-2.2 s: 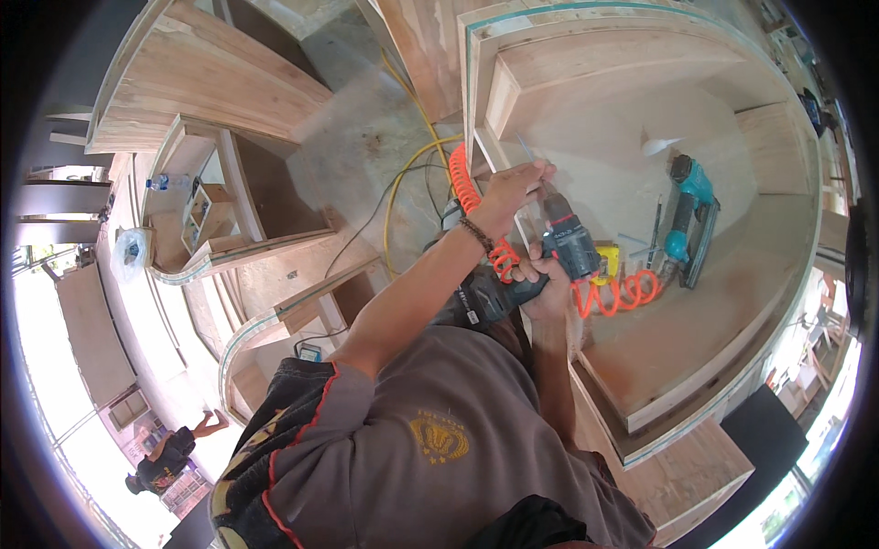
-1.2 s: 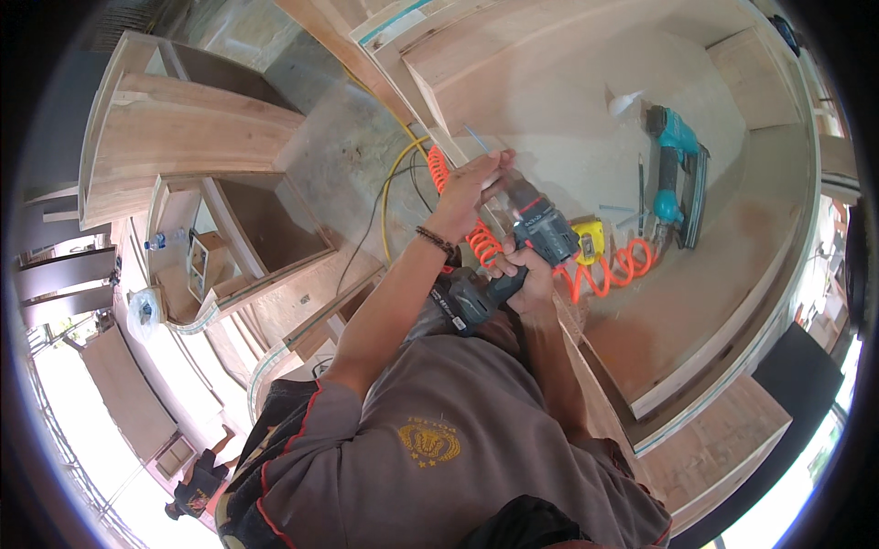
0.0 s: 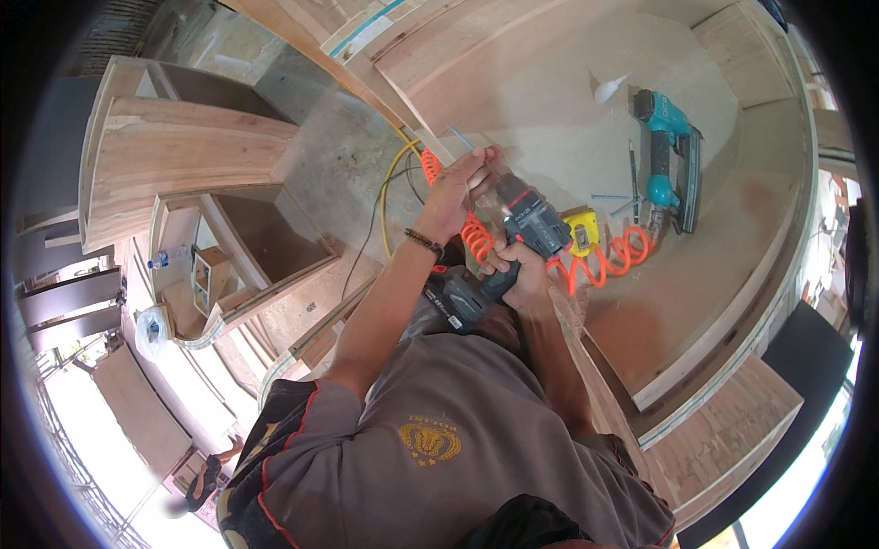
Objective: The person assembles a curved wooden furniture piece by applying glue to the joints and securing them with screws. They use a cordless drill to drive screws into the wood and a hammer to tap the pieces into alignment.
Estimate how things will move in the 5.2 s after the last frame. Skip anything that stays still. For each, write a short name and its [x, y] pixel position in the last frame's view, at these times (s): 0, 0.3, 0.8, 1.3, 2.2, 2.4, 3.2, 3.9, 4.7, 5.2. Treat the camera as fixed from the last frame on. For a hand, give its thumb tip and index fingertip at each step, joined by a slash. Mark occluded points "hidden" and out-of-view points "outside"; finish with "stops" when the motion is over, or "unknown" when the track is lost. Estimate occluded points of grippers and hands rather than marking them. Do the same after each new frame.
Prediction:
cordless drill: [527, 233] [527, 234] [527, 229] [528, 228] [523, 224] [523, 225] [511, 227] [506, 220] [501, 215] [488, 214]
left hand: [477, 150]/[491, 152] [477, 150]/[493, 151] [476, 147]/[495, 150] [458, 151]/[453, 150] [438, 139]/[421, 100] [441, 137]/[438, 113] [421, 146]/[405, 106] [426, 146]/[401, 98] [417, 145]/[396, 103] [419, 140]/[395, 100]
right hand: [503, 254]/[501, 245] [505, 252]/[503, 244] [504, 250]/[502, 239] [503, 247]/[496, 235] [511, 249]/[510, 241] [510, 249]/[508, 242] [496, 247]/[494, 241] [489, 241]/[487, 233] [480, 233]/[477, 216] [463, 227]/[462, 210]

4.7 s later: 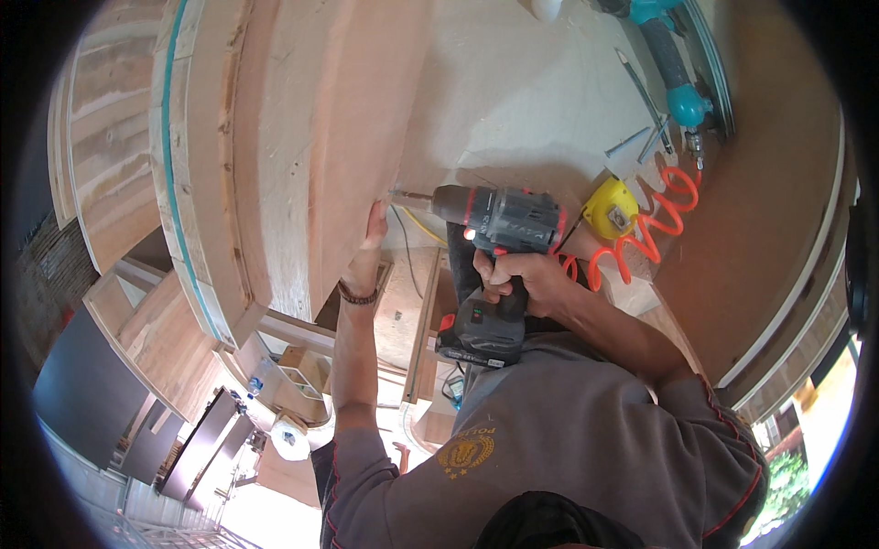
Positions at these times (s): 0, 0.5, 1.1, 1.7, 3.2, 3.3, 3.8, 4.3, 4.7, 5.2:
cordless drill: [508, 240] [493, 241] [489, 226] [632, 288] [556, 231] [542, 223] [493, 215] [490, 215] [486, 216] [480, 207]
long silver screw: hidden hidden hidden hidden [377, 193] [373, 194] [303, 258] [184, 292] [206, 309] [217, 284]
left hand: [373, 205]/[317, 188] [371, 202]/[313, 186] [375, 179]/[313, 175] [400, 202]/[308, 229] [398, 167]/[352, 196] [394, 172]/[354, 196] [317, 241]/[323, 244] [177, 278]/[193, 255] [206, 221]/[207, 282] [222, 212]/[208, 244]
right hand: [497, 278]/[483, 258] [476, 276]/[464, 256] [480, 257]/[457, 223] [600, 315]/[591, 277] [530, 256]/[520, 213] [519, 253]/[508, 212] [474, 239]/[463, 215] [476, 248]/[465, 233] [468, 246]/[459, 237] [458, 241]/[446, 229]

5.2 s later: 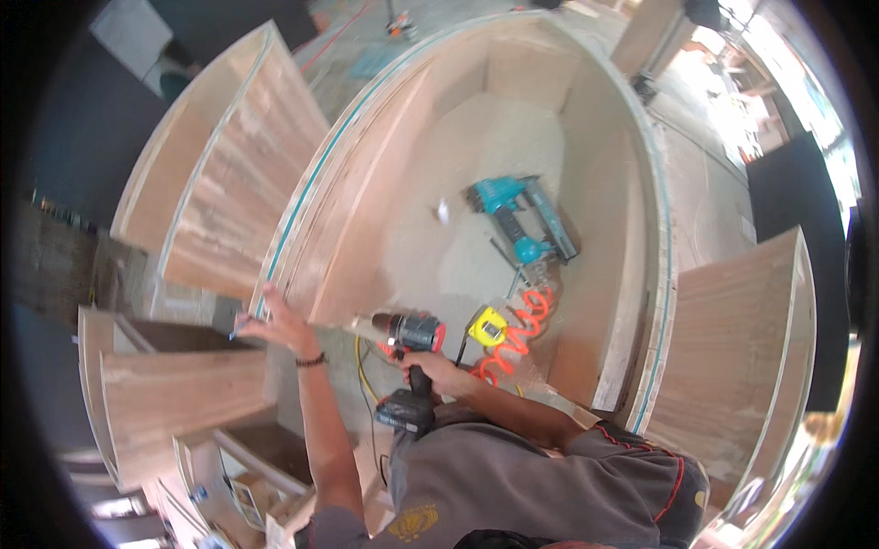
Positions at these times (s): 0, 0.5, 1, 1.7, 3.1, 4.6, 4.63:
cordless drill: [415, 343] [429, 354] [446, 373] [460, 353] [459, 350] [442, 396] [440, 397]
long silver screw: [239, 331] [281, 332] [333, 332] [347, 305] [349, 308] [339, 353] [338, 353]
left hand: [265, 289]/[243, 307] [305, 357]/[311, 354] [345, 326]/[359, 326] [360, 312]/[374, 296] [356, 313]/[375, 309] [310, 242]/[264, 240] [309, 242]/[263, 240]
right hand: [399, 364]/[392, 357] [415, 375]/[410, 360] [433, 396]/[426, 382] [447, 378]/[438, 365] [445, 378]/[439, 365] [414, 405]/[411, 381] [413, 405]/[410, 381]

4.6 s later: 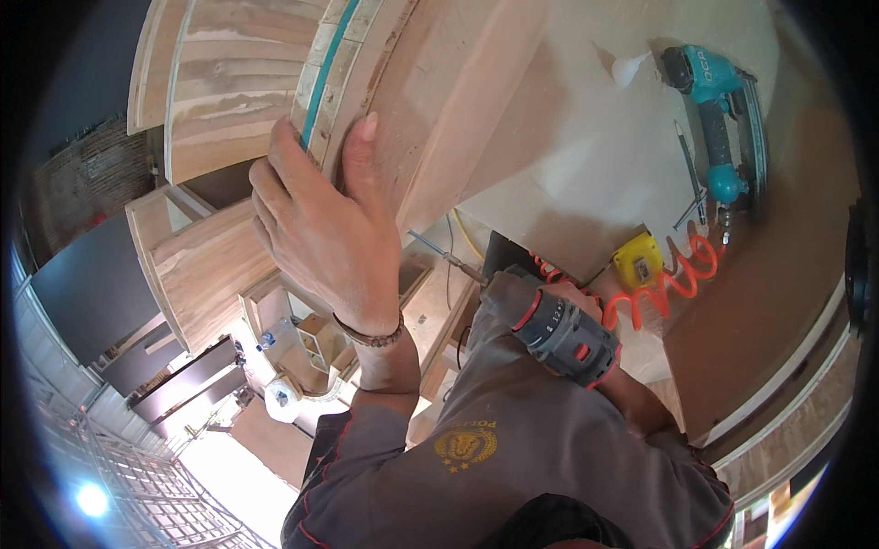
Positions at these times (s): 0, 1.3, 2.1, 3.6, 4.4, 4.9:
cordless drill: [552, 329] [528, 327] [520, 314] [604, 248] [602, 150] [596, 139]
long silver screw: [429, 244] [403, 244] hidden hidden hidden hidden
left hand: [377, 123]/[286, 129] [363, 114]/[279, 129] [369, 116]/[280, 126] [483, 197]/[435, 172] [491, 206]/[429, 180] [498, 185]/[457, 161]
right hand: [517, 330]/[520, 298] [494, 323]/[493, 289] [485, 324]/[486, 278] [605, 294]/[605, 206] [601, 189]/[572, 117] [602, 176]/[585, 105]

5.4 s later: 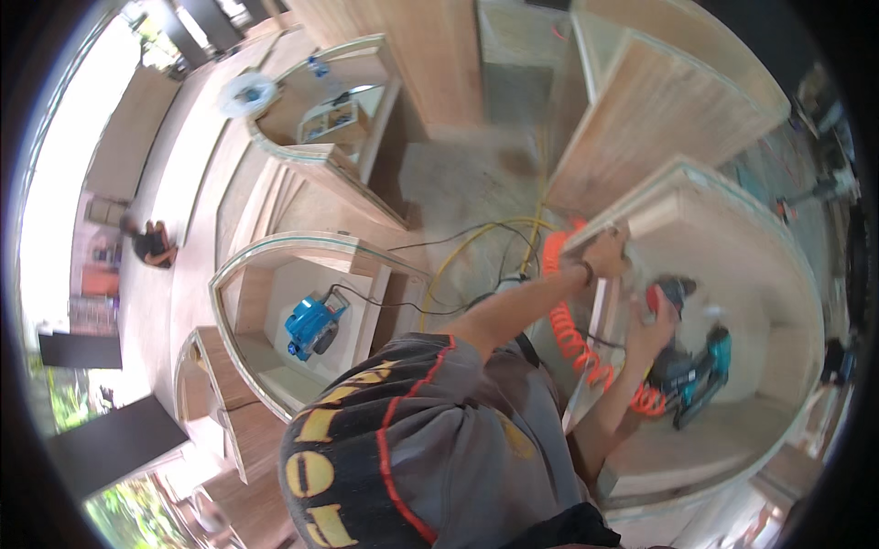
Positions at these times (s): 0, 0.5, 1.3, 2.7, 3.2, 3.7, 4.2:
left hand: [623, 263]/[620, 225] [583, 268]/[583, 249] [525, 286]/[525, 282] [610, 253]/[609, 214] [601, 233]/[604, 199] [483, 296]/[481, 286] [437, 284]/[435, 276]
right hand: [635, 301]/[658, 287] [607, 340]/[626, 331] [616, 352]/[626, 346] [606, 352]/[616, 344] [597, 356]/[606, 348] [573, 362]/[580, 353] [572, 325]/[576, 319]

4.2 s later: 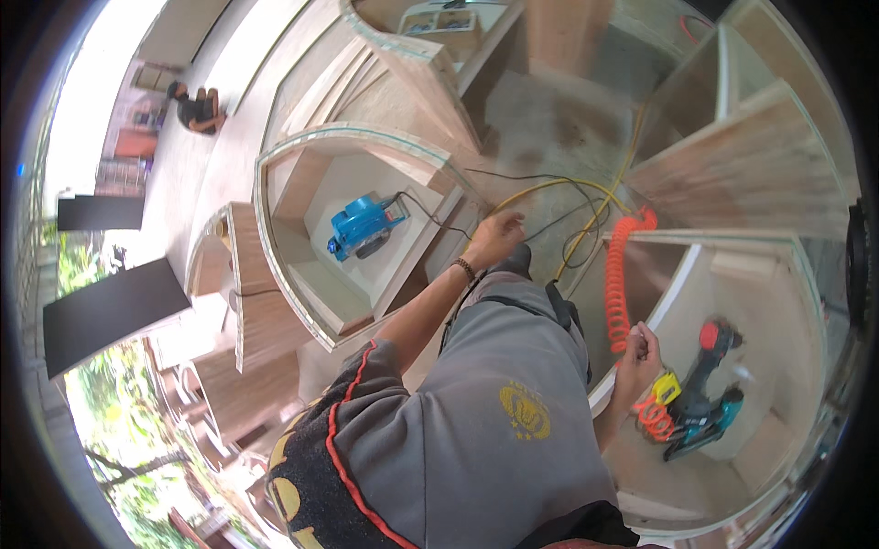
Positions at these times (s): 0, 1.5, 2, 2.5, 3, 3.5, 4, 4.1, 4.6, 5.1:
red and black hammer: hidden [832, 190] [832, 190] [833, 188] [826, 193] hidden [827, 131] [839, 172] [716, 311] [694, 271]
left hand: [519, 229]/[519, 218] [663, 62]/[666, 55] [780, 113]/[786, 111] [819, 185]/[828, 184] [816, 191]/[817, 186] unknown
right hand: [635, 330]/[639, 325] [760, 87]/[769, 87] [798, 101]/[815, 123] [792, 109]/[809, 138] [795, 105]/[813, 133] [804, 98]/[817, 120] [797, 95]/[804, 122] [799, 133]/[805, 162] [704, 274]/[687, 292] [660, 287]/[672, 298]

